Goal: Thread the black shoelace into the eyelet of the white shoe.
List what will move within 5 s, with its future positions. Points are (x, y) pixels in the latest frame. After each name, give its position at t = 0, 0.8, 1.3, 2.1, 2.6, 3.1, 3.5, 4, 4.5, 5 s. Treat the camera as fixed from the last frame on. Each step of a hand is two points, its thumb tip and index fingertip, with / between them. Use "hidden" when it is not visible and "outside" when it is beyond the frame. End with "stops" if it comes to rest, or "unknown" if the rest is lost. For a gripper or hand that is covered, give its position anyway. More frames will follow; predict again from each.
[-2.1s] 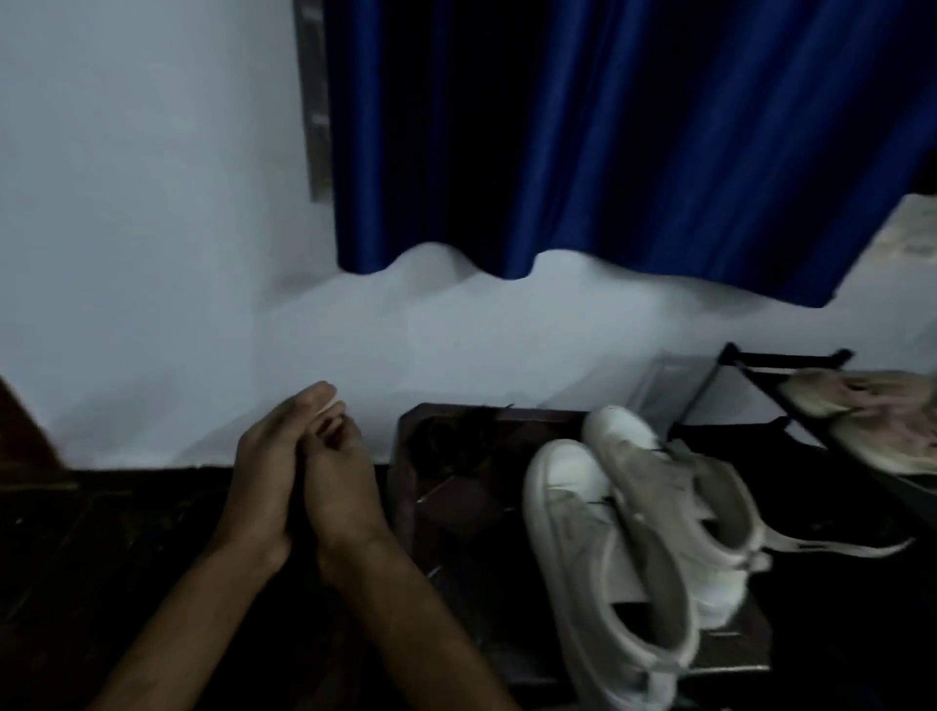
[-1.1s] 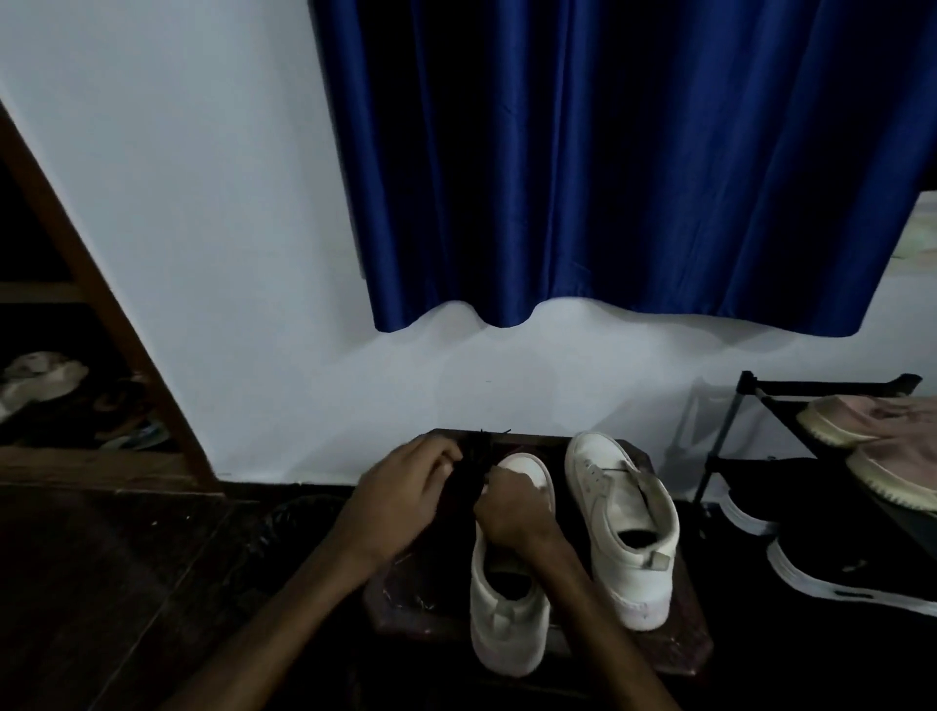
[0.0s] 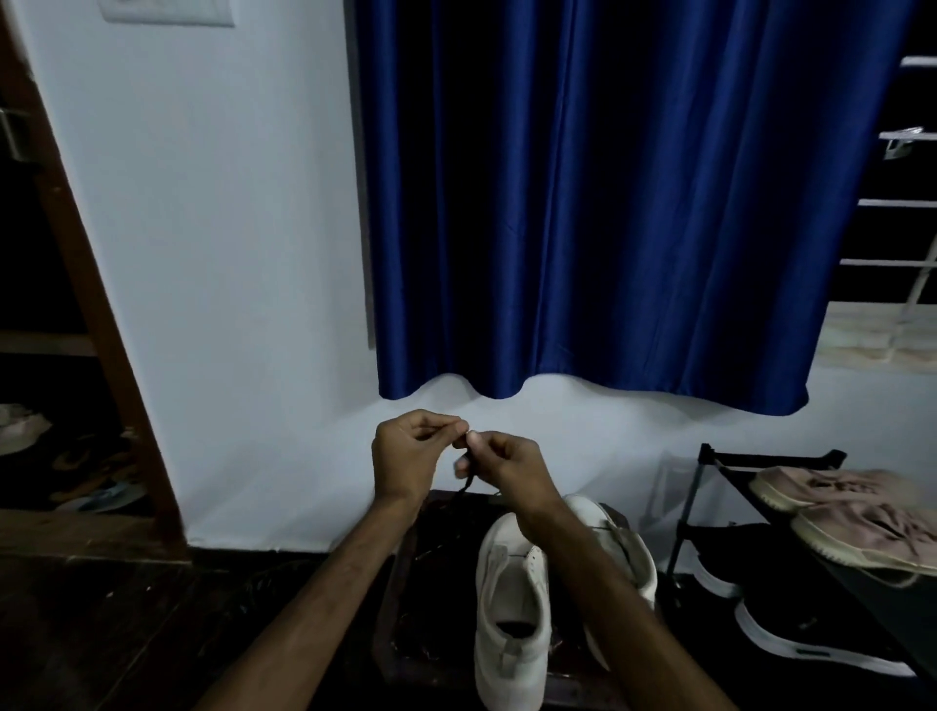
white sneaker: (512, 608) (527, 608) (516, 610) (511, 605) (515, 606) (518, 604) (516, 587) (514, 601) stops
black shoelace: (467, 481) (494, 539) (509, 543) (531, 547) (524, 548) (513, 545) (524, 534) (524, 549) (502, 540) (501, 539)
left hand: (464, 425)/(460, 422) (541, 567)/(533, 560) (534, 556)/(535, 565) (519, 552)/(531, 544) (522, 539)/(530, 539) (504, 529)/(509, 528) (528, 530)/(511, 523) (529, 559)/(503, 536) (495, 541)/(484, 564) (489, 542)/(484, 564)
right hand: (471, 436)/(456, 447) (552, 512)/(548, 517) (539, 538)/(546, 542) (534, 541)/(543, 546) (539, 544)/(546, 544) (538, 522)/(528, 521) (533, 529)/(534, 535) (502, 467)/(502, 479) (507, 545)/(507, 550) (504, 542)/(510, 558)

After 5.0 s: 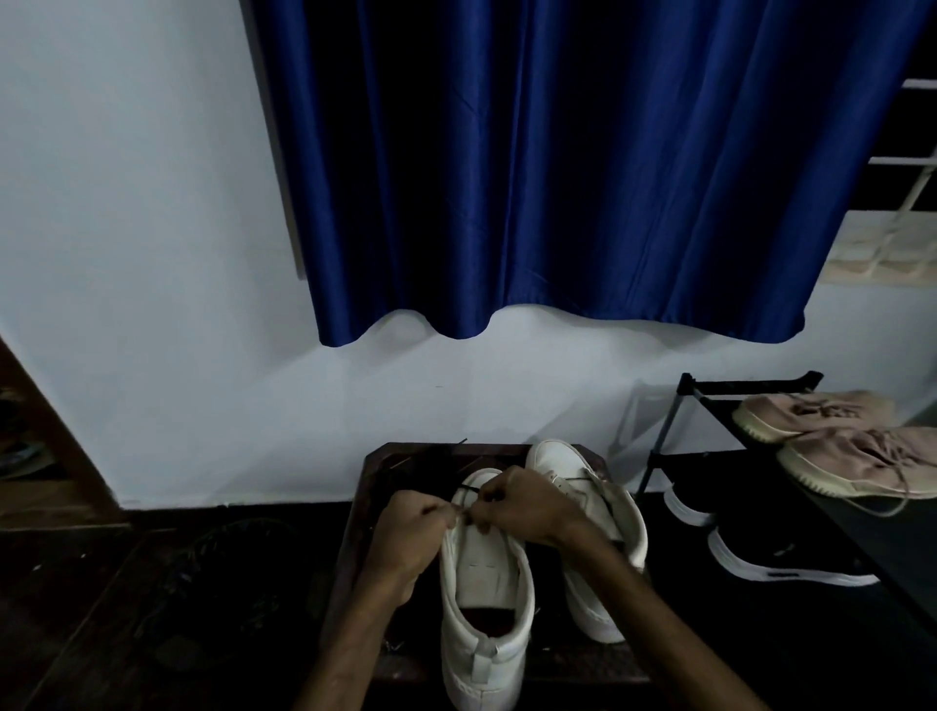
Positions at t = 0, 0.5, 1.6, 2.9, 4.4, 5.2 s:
black shoelace: (468, 488) (471, 486) (464, 492) (455, 530) (464, 507) (480, 510)
left hand: (455, 515)/(450, 534) (457, 513)/(462, 526) (445, 523)/(457, 530) (385, 490)/(396, 500) (418, 488)/(409, 491) (476, 526)/(463, 519)
right hand: (472, 510)/(480, 528) (471, 507)/(472, 514) (458, 513)/(489, 517) (478, 540)/(486, 497) (487, 538)/(517, 507) (489, 540)/(515, 510)

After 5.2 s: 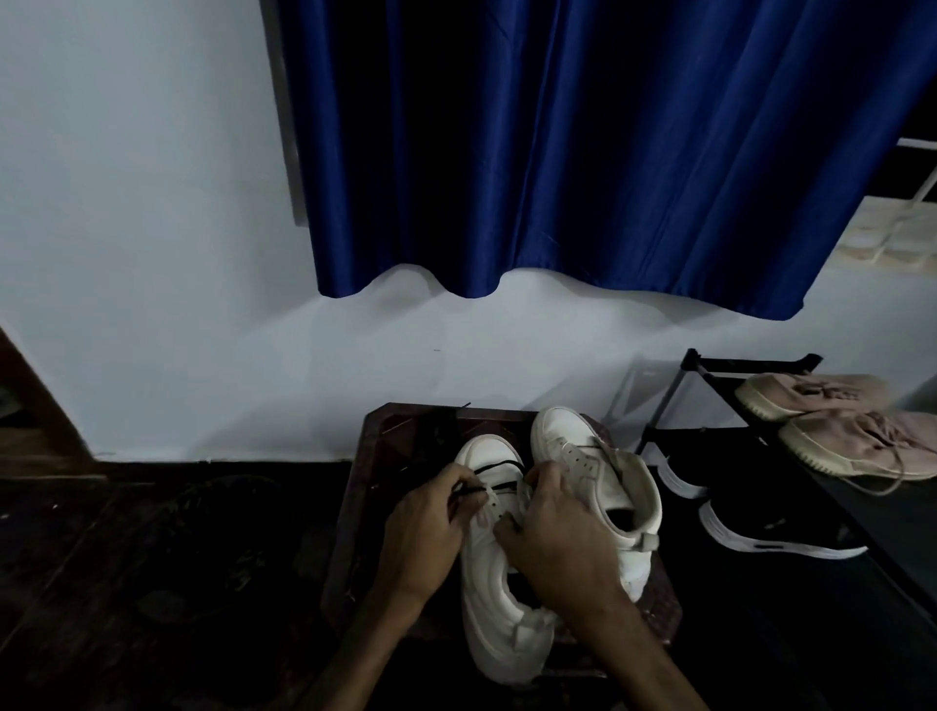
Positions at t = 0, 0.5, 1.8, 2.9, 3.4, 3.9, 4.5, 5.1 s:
black shoelace: (490, 474) (464, 476) (493, 423) (505, 484) (565, 453) (512, 421) (511, 483) (507, 476)
left hand: (487, 489)/(473, 482) (391, 453)/(395, 458) (362, 377)/(366, 417) (512, 488)/(475, 468) (510, 490)/(469, 469) (435, 137)/(477, 131) (469, 477)/(484, 467) (505, 493)/(486, 468)
right hand: (502, 503)/(528, 474) (501, 501)/(533, 471) (531, 340)/(536, 332) (550, 463)/(552, 450) (650, 387)/(644, 385) (631, 172)/(605, 139) (546, 395)/(530, 388) (545, 473)/(541, 461)

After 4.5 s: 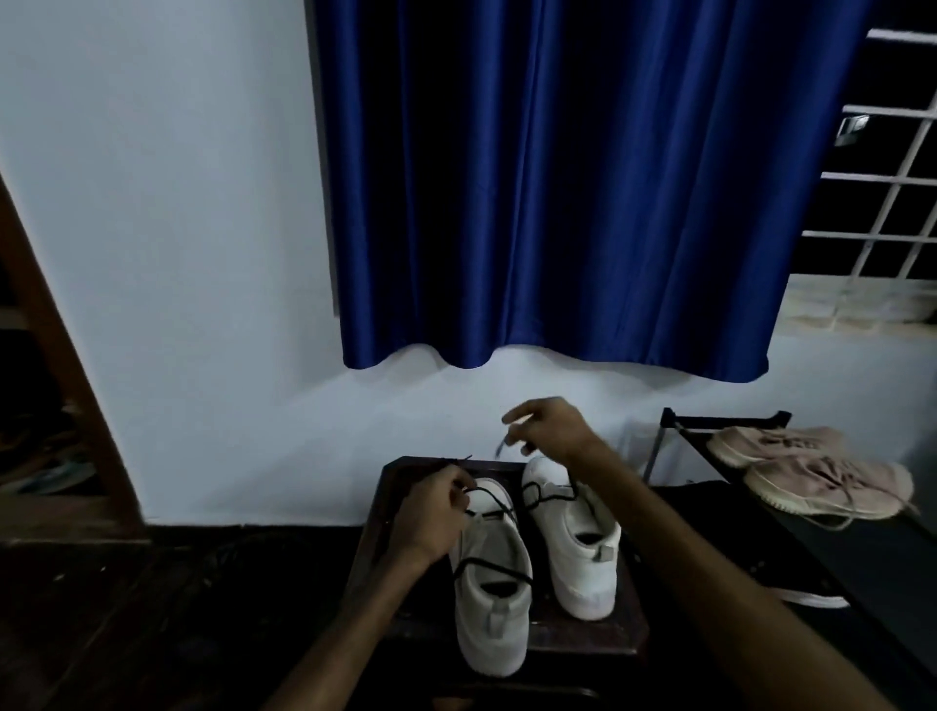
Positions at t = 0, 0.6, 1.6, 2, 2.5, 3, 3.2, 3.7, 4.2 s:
black shoelace: (495, 506) (495, 506) (499, 510) (538, 459) (532, 296) (506, 350) (512, 331) (518, 309) (510, 307)
left hand: (463, 502)/(474, 494) (491, 515)/(479, 501) (398, 448)/(404, 446) (405, 200)/(419, 166) (448, 60)/(467, 77) outside outside/(473, 1) outside outside
right hand: (519, 434)/(507, 430) (526, 502)/(525, 495) (563, 378)/(545, 379) (563, 213)/(550, 196) (538, 5)/(519, 6) (498, 39)/(492, 41) (506, 22)/(498, 11) outside outside

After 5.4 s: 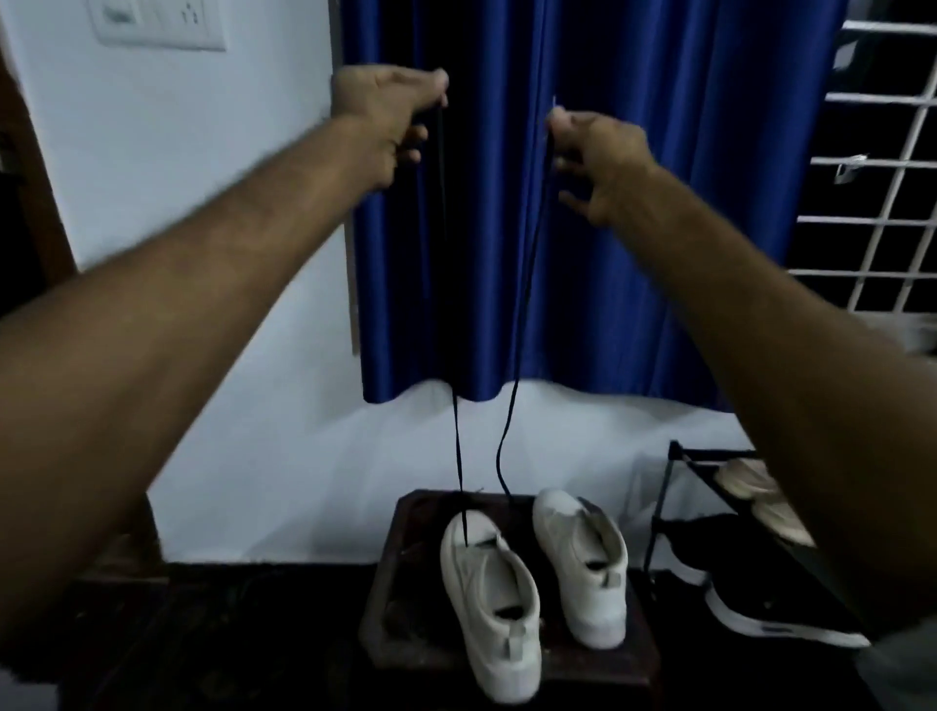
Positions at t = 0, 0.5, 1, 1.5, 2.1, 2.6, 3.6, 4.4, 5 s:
black shoelace: (501, 454) (538, 523) (487, 548) (486, 528) (483, 548) (567, 525) (566, 524) (488, 556) (449, 558)
left hand: (448, 75)/(443, 90) (382, 359)/(383, 368) (464, 549)/(460, 550) (489, 531)/(463, 546) (473, 549)/(458, 560) (455, 559)/(470, 553) (455, 546)/(467, 550) (488, 552)/(470, 559) (343, 552)/(344, 547)
right hand: (550, 115)/(542, 123) (595, 272)/(590, 281) (511, 503)/(513, 511) (492, 525)/(494, 530) (505, 510)/(506, 518) (473, 551)/(474, 550) (464, 554)/(469, 553) (485, 543)/(489, 559) (488, 575)/(489, 571)

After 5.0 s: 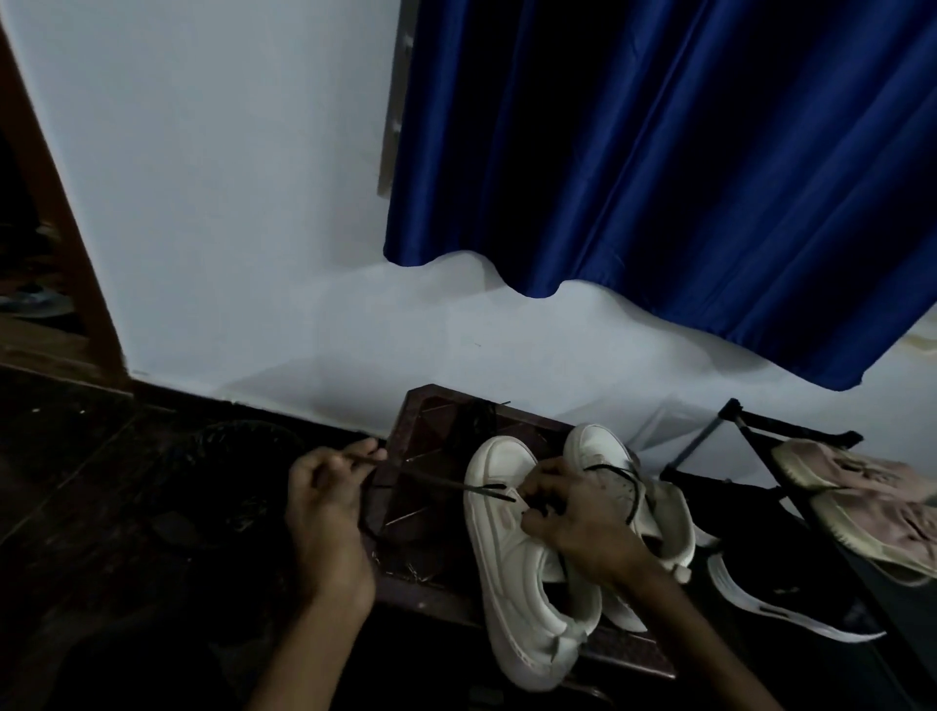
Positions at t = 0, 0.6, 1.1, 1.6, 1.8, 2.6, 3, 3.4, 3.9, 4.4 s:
black shoelace: (476, 490) (508, 496) (503, 490) (514, 490) (506, 483) (487, 504) (476, 514) (392, 499) (398, 521) (517, 354)
left hand: (343, 456)/(347, 453) (512, 509)/(495, 505) (404, 458)/(415, 472) (517, 537)/(498, 560) (443, 456)/(464, 465) (488, 579)/(473, 587) (490, 584)/(477, 583) (488, 587)/(476, 587) (490, 586)/(480, 586) (475, 554)/(462, 545)
right hand: (517, 519)/(519, 513) (518, 502)/(539, 467) (554, 502)/(567, 501) (548, 499)/(561, 475) (549, 499)/(564, 480) (475, 457)/(470, 455) (413, 466)/(431, 442) (412, 482)/(438, 455) (410, 517)/(439, 510) (480, 223)/(461, 252)

